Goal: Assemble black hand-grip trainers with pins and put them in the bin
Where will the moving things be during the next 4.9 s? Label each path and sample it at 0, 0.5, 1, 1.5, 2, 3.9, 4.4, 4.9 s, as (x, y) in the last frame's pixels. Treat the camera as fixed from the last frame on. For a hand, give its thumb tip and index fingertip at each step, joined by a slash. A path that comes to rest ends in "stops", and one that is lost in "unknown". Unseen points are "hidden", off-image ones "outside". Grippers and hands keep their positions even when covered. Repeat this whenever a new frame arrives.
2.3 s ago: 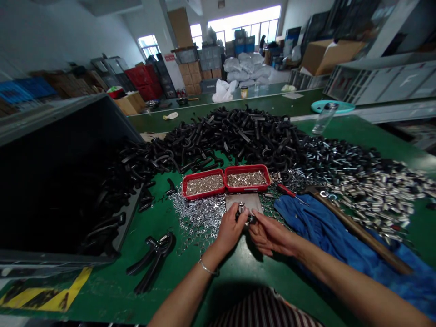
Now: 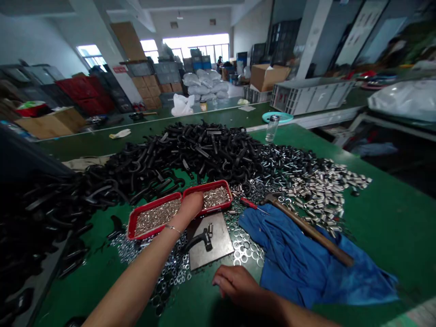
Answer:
wooden-handled claw hammer: (305, 225) (299, 224) (293, 233) (246, 233) (264, 238) (266, 245) stops
black grip handle with spring: (202, 238) (202, 238) (204, 240) (203, 239) (201, 241) (213, 237) (214, 241) (214, 235)
black hooked grip handle: hidden hidden hidden hidden hidden hidden (190, 243) (188, 253)
left hand: (201, 201)/(203, 202) (198, 220)/(199, 218) (202, 228)/(202, 231) (211, 253)/(199, 219) (208, 254)/(198, 225) unknown
right hand: (216, 281)/(216, 292) (287, 220)/(289, 217) (271, 219)/(276, 225) (233, 241)/(236, 240) (249, 232)/(254, 235) (215, 225)/(209, 228) (223, 221)/(212, 222) (223, 220)/(213, 222)

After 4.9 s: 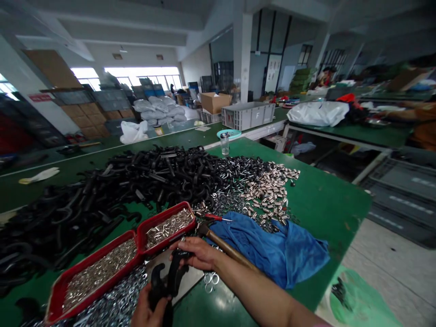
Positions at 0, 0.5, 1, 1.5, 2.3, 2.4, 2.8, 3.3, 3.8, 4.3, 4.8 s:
black grip handle with spring: (174, 268) (179, 281) (189, 298) (182, 299) (174, 285) (175, 283) (174, 284) (174, 284) (174, 284) (172, 289) (176, 282)
black hooked grip handle: (143, 305) (141, 323) (163, 308) (166, 299) (164, 269) (162, 275) (158, 284) (158, 284) (163, 271) stops
right hand: (179, 247)/(170, 253) (166, 257)/(165, 265) (165, 276)/(175, 279) (162, 282)/(172, 289) (167, 249)/(171, 248) (176, 226)/(178, 227) (167, 228)/(169, 229) (165, 225)/(166, 227) (162, 221)/(163, 222) (177, 254)/(180, 247) (174, 255)/(179, 257)

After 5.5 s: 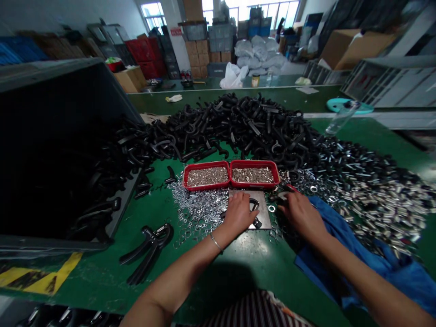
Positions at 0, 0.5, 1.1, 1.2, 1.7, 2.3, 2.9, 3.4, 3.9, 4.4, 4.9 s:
wooden-handled claw hammer: (311, 234) (312, 229) (291, 225) (297, 229) (311, 258) stops
red-handled screwdriver: (293, 190) (293, 190) (293, 190) (293, 190) (299, 192) (286, 186) (265, 192) (262, 178) (268, 193) (263, 184) (298, 200)
black grip handle with spring: (253, 221) (252, 222) (252, 223) (251, 220) (238, 206) (244, 214) stops
black hooked grip handle: (242, 206) (242, 207) (241, 211) (243, 208) (255, 213) (258, 214) (257, 212) (257, 214) stops
left hand: (257, 211)/(251, 200) (256, 210)/(254, 203) (246, 221)/(240, 196) (246, 221)/(241, 196) (241, 209)/(239, 198) (249, 215)/(244, 204) (249, 215)/(243, 205) (249, 216)/(243, 205) (249, 216)/(242, 205) (248, 215)/(242, 205) (230, 193)/(231, 187)
right hand: (279, 207)/(282, 203) (288, 214)/(282, 207) (269, 220)/(261, 215) (278, 217)/(269, 217) (298, 194)/(302, 194) (281, 185)/(280, 187) (260, 191)/(261, 193) (262, 177)/(257, 182) (261, 195)/(262, 195) (268, 175)/(264, 182) (300, 186)/(303, 186)

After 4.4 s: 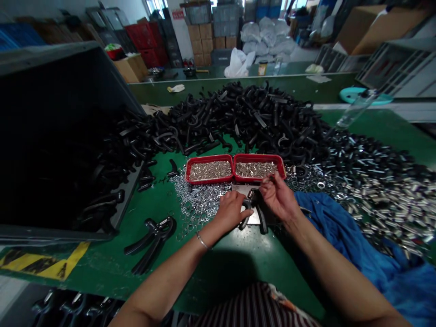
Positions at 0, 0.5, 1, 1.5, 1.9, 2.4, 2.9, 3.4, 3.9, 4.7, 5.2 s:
wooden-handled claw hammer: (317, 259) (317, 259) (317, 259) (317, 259) (317, 259) (317, 259) (317, 259) (320, 259) (321, 253) (304, 220) (305, 240)
red-handled screwdriver: (269, 181) (305, 198) stops
left hand: (252, 212)/(245, 201) (234, 188)/(235, 182) (200, 169)/(202, 169) (200, 168)/(202, 168) (202, 169)/(203, 169) (203, 167)/(204, 168) (222, 192)/(224, 190) (251, 201)/(249, 202) (251, 204)/(250, 205) (202, 168)/(204, 168) (240, 184)/(241, 186)
right hand: (275, 172)/(270, 179) (308, 183)/(311, 184) (217, 172)/(217, 173) (216, 170)/(216, 171) (238, 165)/(237, 165) (254, 202)/(255, 204) (254, 203)/(254, 205) (297, 223)/(293, 218) (304, 234)/(299, 222) (284, 215)/(285, 219) (293, 220)/(289, 227)

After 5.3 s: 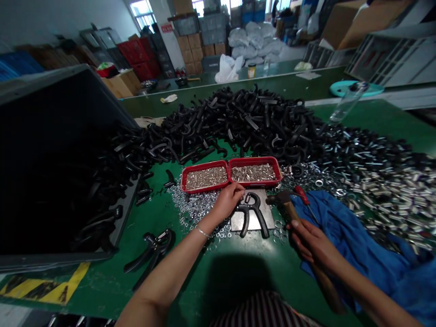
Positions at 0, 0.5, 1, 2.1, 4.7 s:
wooden-handled claw hammer: (307, 243) (308, 246) (310, 248) (304, 216) (385, 243)
black grip handle with spring: (246, 214) (246, 214) (246, 214) (247, 218) (164, 247)
black hooked grip handle: (260, 214) (260, 214) (260, 214) (260, 217) (181, 241)
left hand: (244, 192)/(245, 194) (218, 181)/(219, 180) (247, 192)/(249, 192) (252, 200)/(250, 195) (181, 217)/(184, 218)
right hand: (293, 224)/(291, 230) (292, 224)/(294, 235) (291, 224)/(294, 234) (291, 212)/(292, 220) (280, 192)/(279, 188)

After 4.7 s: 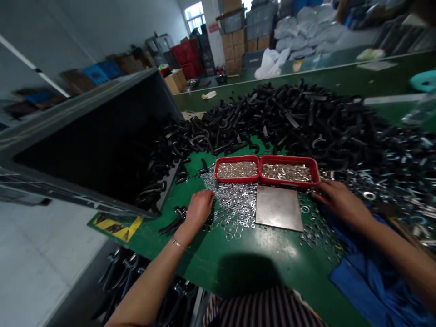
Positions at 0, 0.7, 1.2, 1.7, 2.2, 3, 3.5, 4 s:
black grip handle with spring: (194, 221) (179, 225) stops
black hooked grip handle: (208, 219) (188, 229) stops
small metal spring assembly: hidden (294, 209) (300, 205) (303, 209) (301, 212) (309, 200) (302, 202) (304, 209)
black plastic grip handle: hidden hidden hidden hidden hidden hidden (197, 158) (280, 203)
left hand: (212, 199)/(213, 200) (222, 206)/(221, 204) (231, 199)/(231, 201) (290, 206)/(287, 205) (297, 210)/(295, 211) (208, 166)/(216, 161) (200, 164)/(199, 156) (283, 210)/(280, 195)
right hand: (313, 194)/(312, 190) (303, 206)/(300, 207) (306, 204)/(302, 200) (306, 207)/(303, 207) (307, 207)/(303, 212) (312, 205)/(309, 197) (302, 201)/(304, 199) (306, 208)/(305, 205)

